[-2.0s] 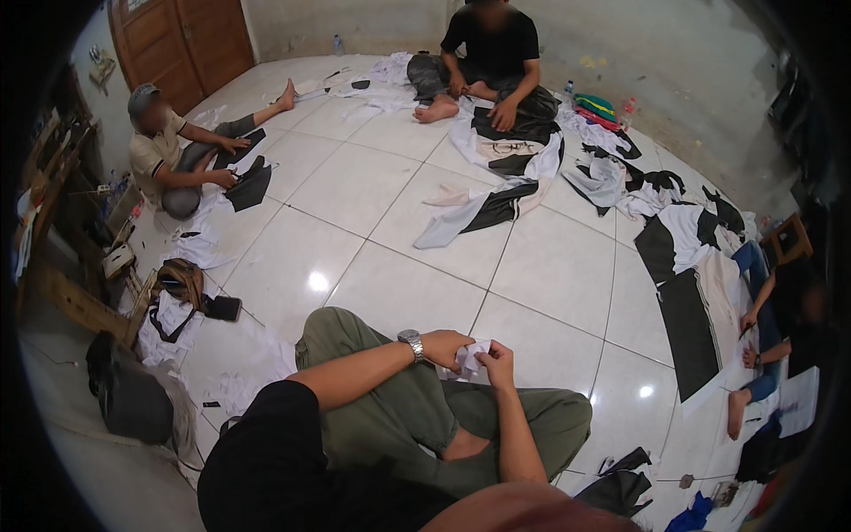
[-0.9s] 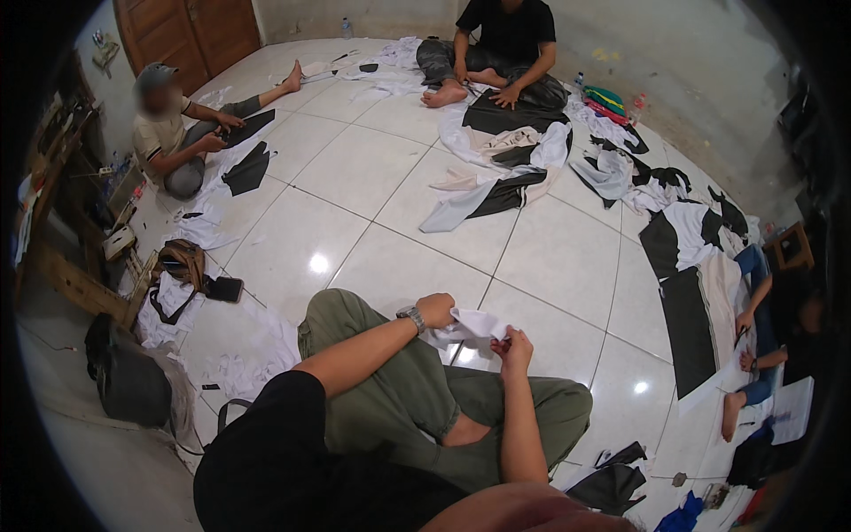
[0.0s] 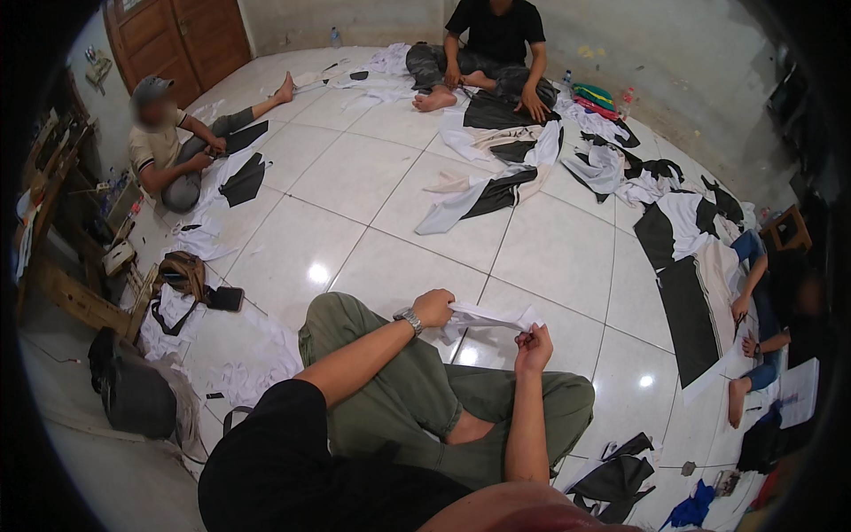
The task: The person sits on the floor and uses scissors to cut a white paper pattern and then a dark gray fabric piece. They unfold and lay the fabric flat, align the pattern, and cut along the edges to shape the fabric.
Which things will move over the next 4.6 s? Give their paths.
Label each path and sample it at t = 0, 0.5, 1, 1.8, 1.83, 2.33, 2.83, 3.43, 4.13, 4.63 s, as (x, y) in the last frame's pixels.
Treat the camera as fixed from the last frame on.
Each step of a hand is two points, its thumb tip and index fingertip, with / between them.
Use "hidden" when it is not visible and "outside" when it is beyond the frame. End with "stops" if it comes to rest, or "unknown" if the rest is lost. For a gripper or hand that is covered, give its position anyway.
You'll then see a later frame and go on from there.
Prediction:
white fabric strip: (487, 319) (475, 311) (485, 333) (469, 292) (472, 290) (489, 307) (481, 307) (484, 322) (401, 282) (401, 282)
black tailor scissors: hidden hidden hidden (527, 507) (527, 507) (527, 507) (527, 507) (531, 499) (589, 448) (505, 324)
left hand: (448, 310)/(450, 307) (433, 267)/(443, 272) (478, 325)/(492, 307) (416, 245)/(415, 232) (421, 249)/(422, 233) (449, 283)/(451, 275) (454, 308)/(454, 301) (450, 317)/(450, 309) (468, 332)/(464, 324) (477, 340)/(476, 330)
right hand: (535, 325)/(534, 326) (524, 324)/(522, 319) (497, 332)/(490, 328) (524, 328)/(521, 322) (538, 323)/(537, 316) (582, 318)/(596, 314) (597, 449)/(605, 444) (515, 517)/(537, 508) (581, 470)/(583, 467) (523, 407)/(513, 349)

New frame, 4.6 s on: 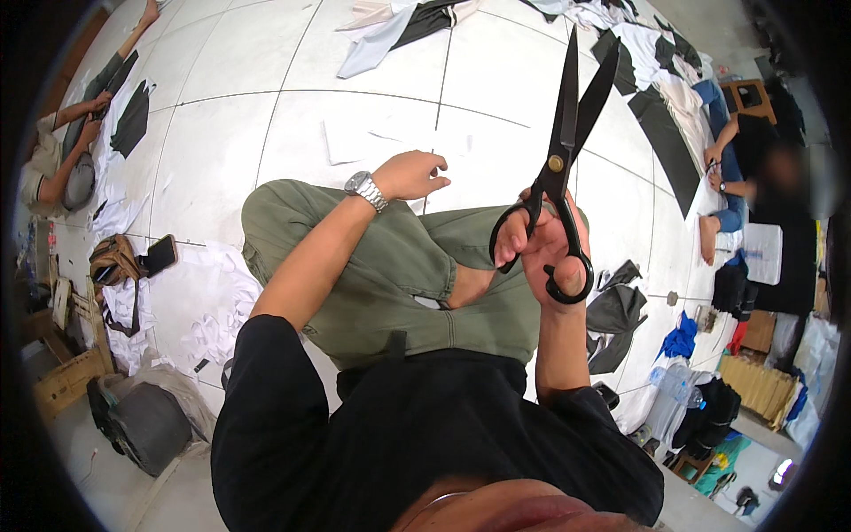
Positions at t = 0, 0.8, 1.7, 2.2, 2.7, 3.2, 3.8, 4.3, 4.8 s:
black tailor scissors: (556, 165) (363, 188) (336, 202) (340, 200) (344, 200) (324, 190) (311, 206) stops
left hand: (448, 181)/(442, 169) (401, 165)/(446, 165) (394, 192)/(414, 166) (390, 192)/(413, 167) (392, 199)/(415, 170) (340, 181)/(386, 167) (317, 175)/(357, 175) (313, 178)/(361, 156) (313, 176)/(360, 150)
right hand: (578, 275)/(527, 190) (455, 314)/(434, 197) (413, 298)/(417, 216) (404, 285)/(420, 223) (406, 284)/(422, 224) (392, 280)/(437, 212) (389, 295)/(426, 225) (383, 294)/(420, 229) (382, 287)/(418, 230)

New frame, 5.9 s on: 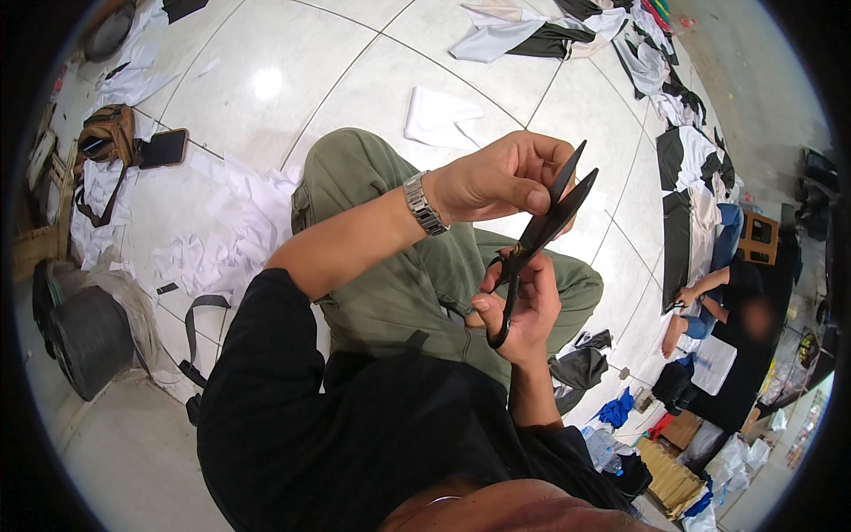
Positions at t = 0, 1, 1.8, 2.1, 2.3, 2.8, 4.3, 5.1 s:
black tailor scissors: (525, 249) (526, 244) (525, 176) (503, 185) (497, 188) (494, 186) (508, 192) (502, 181)
left hand: (540, 205)/(555, 193) (544, 197)/(550, 184) (518, 191)/(523, 188) (500, 196)/(496, 197) (493, 197)/(487, 194) (490, 195)/(490, 191) (500, 199)/(510, 199) (496, 190)/(502, 181)
right hand: (464, 297)/(507, 252) (471, 295)/(503, 254) (508, 219)/(525, 204) (505, 186)/(503, 198) (500, 187)/(497, 199) (500, 187)/(493, 197) (519, 193)/(511, 201) (512, 182)/(507, 189)

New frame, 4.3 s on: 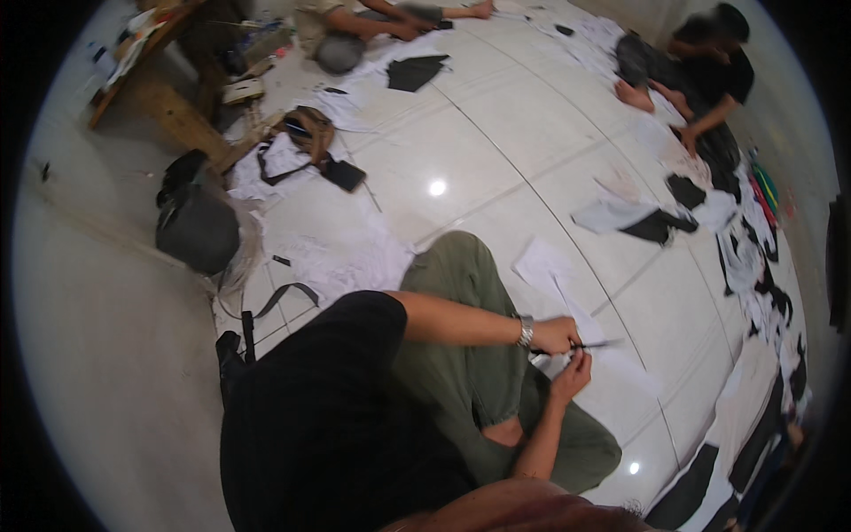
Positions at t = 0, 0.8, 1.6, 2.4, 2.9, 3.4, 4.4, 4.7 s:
black tailor scissors: (574, 347) (574, 337) (577, 343) (580, 350) (581, 336) (569, 313) (571, 318) (569, 329)
left hand: (565, 350)/(573, 354) (566, 344)/(575, 339) (565, 350)/(574, 349) (568, 356)/(575, 355) (576, 341)/(585, 333) (567, 319)/(567, 315) (575, 337)/(572, 311) (575, 350)/(565, 332)
right hand: (582, 350)/(574, 356) (581, 340)/(576, 347) (581, 346)/(576, 353) (584, 350)/(577, 356) (582, 345)/(580, 348) (559, 346)/(576, 339) (551, 337)/(563, 328) (550, 338)/(558, 331)

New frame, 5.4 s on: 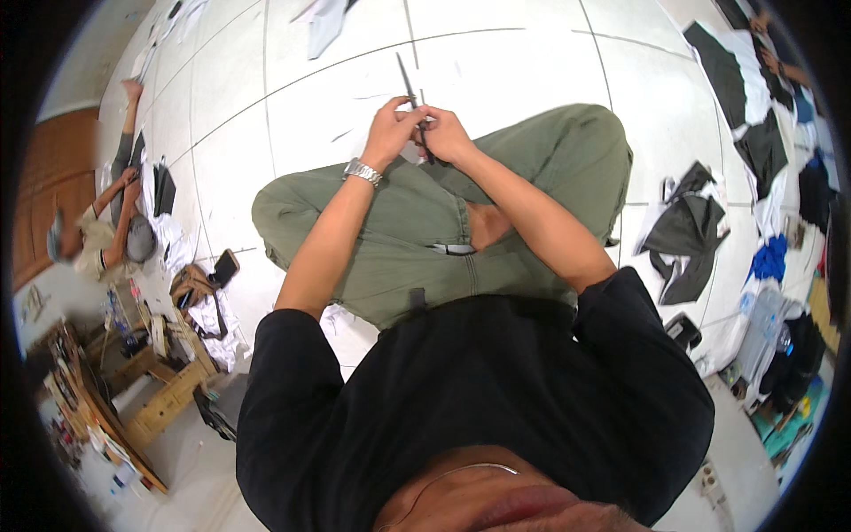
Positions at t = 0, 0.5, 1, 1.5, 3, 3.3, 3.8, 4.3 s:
white fabric strip: (432, 80) (432, 80) (432, 80) (432, 80) (414, 77) (388, 82) (388, 81) (398, 80)
black tailor scissors: (416, 112) (412, 108) (416, 112) (424, 98) (471, 107) (441, 117) (445, 108) (450, 95)
left hand: (424, 108)/(413, 101) (421, 114)/(410, 105) (425, 117)/(415, 105) (422, 97)/(418, 93) (397, 83)/(392, 73) (419, 93)/(421, 73) (422, 78)/(416, 66) (434, 73)/(430, 55)
right hand: (414, 129)/(411, 119) (410, 131)/(408, 125) (416, 132)/(410, 127) (413, 113)/(419, 117) (474, 95)/(463, 114) (439, 108)/(438, 130) (437, 108)/(446, 124) (439, 108)/(460, 118)

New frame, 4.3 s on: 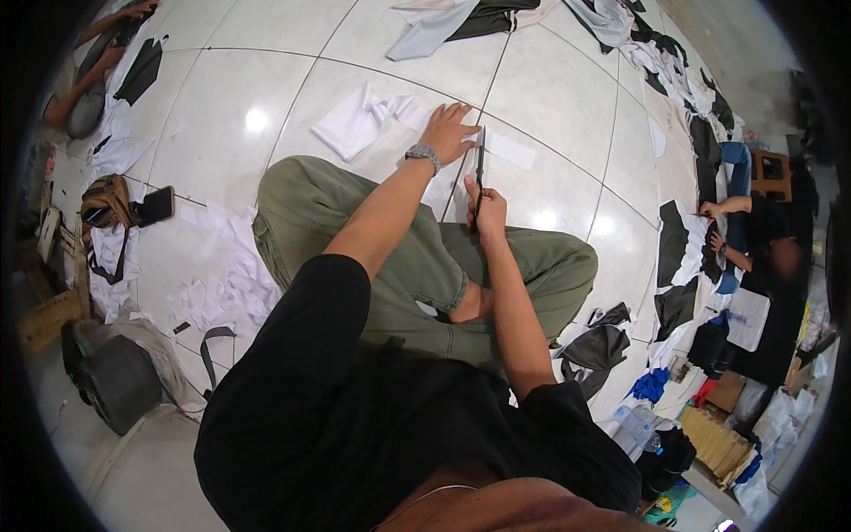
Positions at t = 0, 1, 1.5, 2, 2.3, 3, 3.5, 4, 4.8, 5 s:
white fabric strip: (423, 122) (421, 122) (419, 120) (419, 119) (410, 116) (416, 121) (412, 119) (384, 118) (340, 119) (352, 136)
black tailor scissors: (480, 173) (481, 173) (482, 171) (483, 178) (491, 186) (491, 170) (489, 174) (490, 173) (481, 186) (486, 177)
right hand: (467, 179)/(473, 196) (468, 178)/(475, 194) (467, 176)/(475, 193) (476, 182)/(475, 200) (488, 188)/(479, 206) (480, 171)/(482, 190) (476, 174)/(481, 192) (477, 174)/(482, 194) (469, 179)/(468, 194) (485, 171)/(469, 184)

